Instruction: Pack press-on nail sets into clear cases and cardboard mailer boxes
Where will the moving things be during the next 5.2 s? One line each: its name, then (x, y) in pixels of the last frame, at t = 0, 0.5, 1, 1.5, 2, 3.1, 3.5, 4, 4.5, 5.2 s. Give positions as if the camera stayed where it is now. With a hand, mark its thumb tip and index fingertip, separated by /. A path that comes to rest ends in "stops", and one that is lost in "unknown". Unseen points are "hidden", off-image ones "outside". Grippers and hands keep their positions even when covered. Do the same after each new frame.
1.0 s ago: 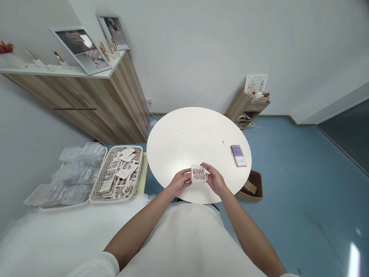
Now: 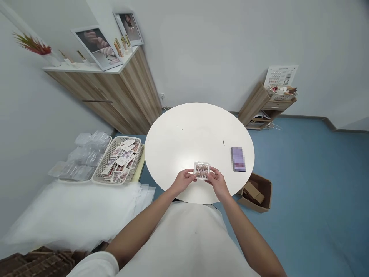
clear plastic case of press-on nails: (202, 171) (201, 170) (178, 164) (155, 160) (152, 153) stops
white foam wrapping sheet: (78, 212) (78, 212) (78, 212) (78, 212) (78, 212) (78, 212) (78, 212) (78, 212) (78, 212) (71, 220)
left hand: (196, 176)/(196, 172) (197, 176)/(196, 171) (175, 171)/(173, 164) (153, 164)/(151, 160) (151, 159)/(149, 154) (152, 160)/(147, 153) (149, 180)/(143, 175) (126, 213)/(120, 210) (121, 217)/(116, 212) (91, 219)/(100, 216)
right hand: (208, 174)/(208, 168) (206, 174)/(207, 168) (182, 166)/(185, 162) (156, 163)/(162, 157) (154, 157)/(157, 152) (156, 159)/(162, 151) (156, 175)/(158, 166) (137, 202)/(136, 196) (121, 200)/(121, 194) (87, 216)/(88, 207)

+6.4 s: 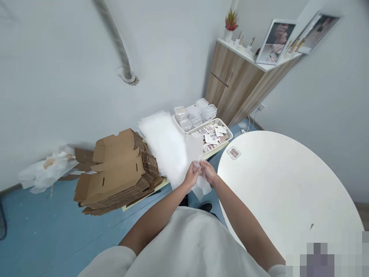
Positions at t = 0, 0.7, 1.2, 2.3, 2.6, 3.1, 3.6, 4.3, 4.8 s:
white foam wrapping sheet: (197, 162) (197, 136) (212, 142) (245, 175) (254, 199) (251, 204) stops
right hand: (201, 160)/(198, 159) (207, 141)/(206, 142) (220, 149)/(219, 149) (264, 194)/(259, 192) (271, 219)/(269, 218) (274, 231)/(283, 228) (257, 224)/(262, 216) (262, 221)/(268, 214) (234, 170)/(238, 165)

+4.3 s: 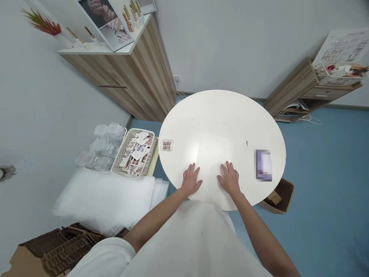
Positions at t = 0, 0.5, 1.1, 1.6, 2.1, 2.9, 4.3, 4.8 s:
clear plastic case of press-on nails: (167, 145) (167, 146) (182, 153) (211, 176) (210, 183) (211, 181) (212, 179) (211, 176)
white foam wrapping sheet: (212, 160) (212, 160) (212, 160) (212, 160) (212, 160) (212, 168) (211, 168) (209, 167)
left hand: (200, 180)/(198, 169) (164, 153)/(160, 146) (177, 162)/(178, 154) (204, 187)/(207, 178) (205, 193)/(207, 183) (205, 192)/(210, 185) (209, 187)/(211, 178) (209, 185)/(209, 177)
right hand: (220, 176)/(221, 166) (174, 162)/(176, 152) (182, 165)/(186, 156) (217, 190)/(216, 180) (217, 198)/(214, 187) (219, 194)/(225, 190) (214, 195)/(217, 191) (216, 185)/(219, 180)

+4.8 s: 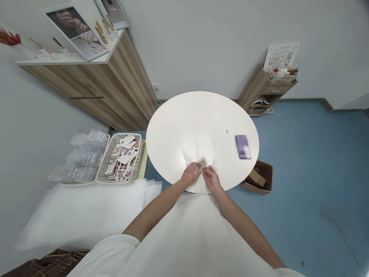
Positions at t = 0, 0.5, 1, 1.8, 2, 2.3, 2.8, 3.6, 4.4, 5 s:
clear plastic case of press-on nails: (201, 164) (200, 164) (202, 168) (201, 170) (200, 173) (201, 175) (204, 166) (204, 164) (203, 174) (202, 167)
left hand: (201, 172)/(200, 165) (200, 171)/(198, 164) (201, 175)/(201, 166) (193, 177)/(201, 170) (193, 180)/(201, 173) (194, 180)/(201, 172) (200, 167)/(200, 168) (203, 172)/(207, 163) (202, 179)/(201, 174) (189, 165)/(187, 168)
right hand: (207, 170)/(209, 166) (206, 166)/(212, 161) (209, 168)/(214, 165) (206, 185)/(210, 171) (200, 185)/(202, 170) (205, 184)/(203, 172) (209, 167)/(208, 164) (211, 163)/(210, 161) (206, 178)/(206, 175) (212, 167)/(212, 164)

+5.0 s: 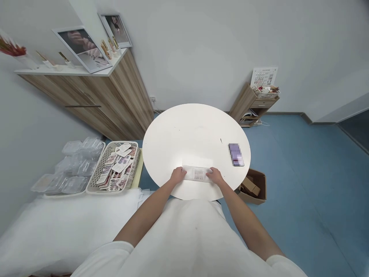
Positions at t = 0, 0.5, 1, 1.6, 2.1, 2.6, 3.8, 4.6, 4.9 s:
white foam wrapping sheet: (197, 172) (202, 172) (198, 171) (194, 170) (193, 170) (185, 176) (191, 173) (194, 178) (192, 174)
left hand: (185, 172)/(183, 175) (190, 176)/(191, 167) (195, 186)/(200, 176) (195, 183)/(199, 172) (191, 186)/(189, 173) unknown
right hand: (207, 174)/(207, 172) (211, 176)/(217, 170) (208, 175)/(209, 173) (201, 173)/(199, 172) (198, 181)/(198, 168) (189, 188)/(189, 174) (194, 182)/(195, 171) (198, 182)/(199, 183) (196, 175)/(198, 174)

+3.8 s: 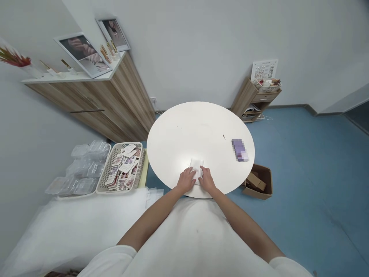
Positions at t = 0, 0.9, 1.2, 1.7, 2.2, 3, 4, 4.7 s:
white foam wrapping sheet: (196, 170) (199, 175) (197, 171) (197, 172) (197, 172) (158, 155) stops
left hand: (194, 180)/(197, 172) (195, 180)/(196, 177) (193, 176)/(190, 172) (192, 175)/(190, 174) (194, 177)/(189, 173) (159, 163)/(156, 158) (152, 213)/(148, 206) outside
right hand: (200, 179)/(199, 168) (203, 179)/(204, 179) (201, 171)/(203, 170) (209, 182)/(209, 174) (202, 180)/(201, 174) (161, 165)/(164, 157) (155, 207)/(150, 202) outside

